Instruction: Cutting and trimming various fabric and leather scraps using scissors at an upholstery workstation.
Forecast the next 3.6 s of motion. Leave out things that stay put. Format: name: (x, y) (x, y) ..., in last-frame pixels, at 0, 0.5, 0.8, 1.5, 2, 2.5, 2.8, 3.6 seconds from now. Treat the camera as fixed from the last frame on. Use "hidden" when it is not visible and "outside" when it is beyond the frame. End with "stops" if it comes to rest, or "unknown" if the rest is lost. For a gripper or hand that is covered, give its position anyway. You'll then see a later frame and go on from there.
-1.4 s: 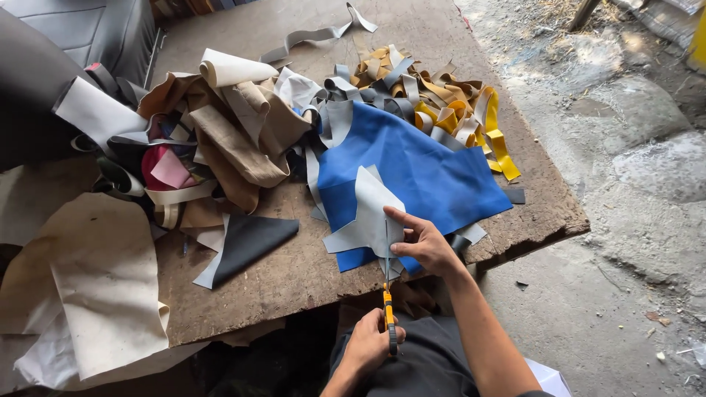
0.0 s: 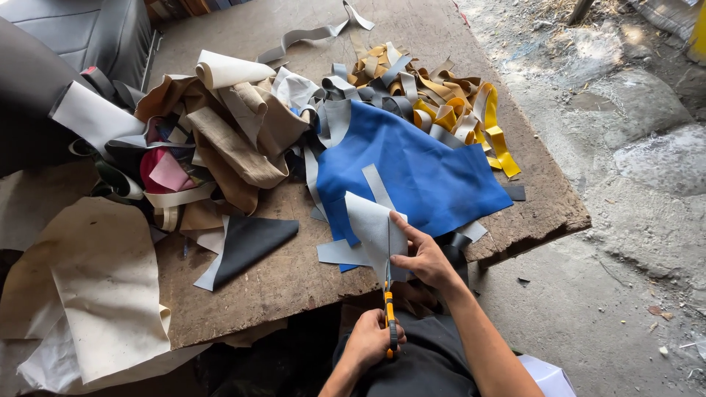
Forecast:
light gray leather piece: (377, 233) (377, 235) (374, 241) (370, 242) (373, 245) (377, 249) (374, 243) (383, 246)

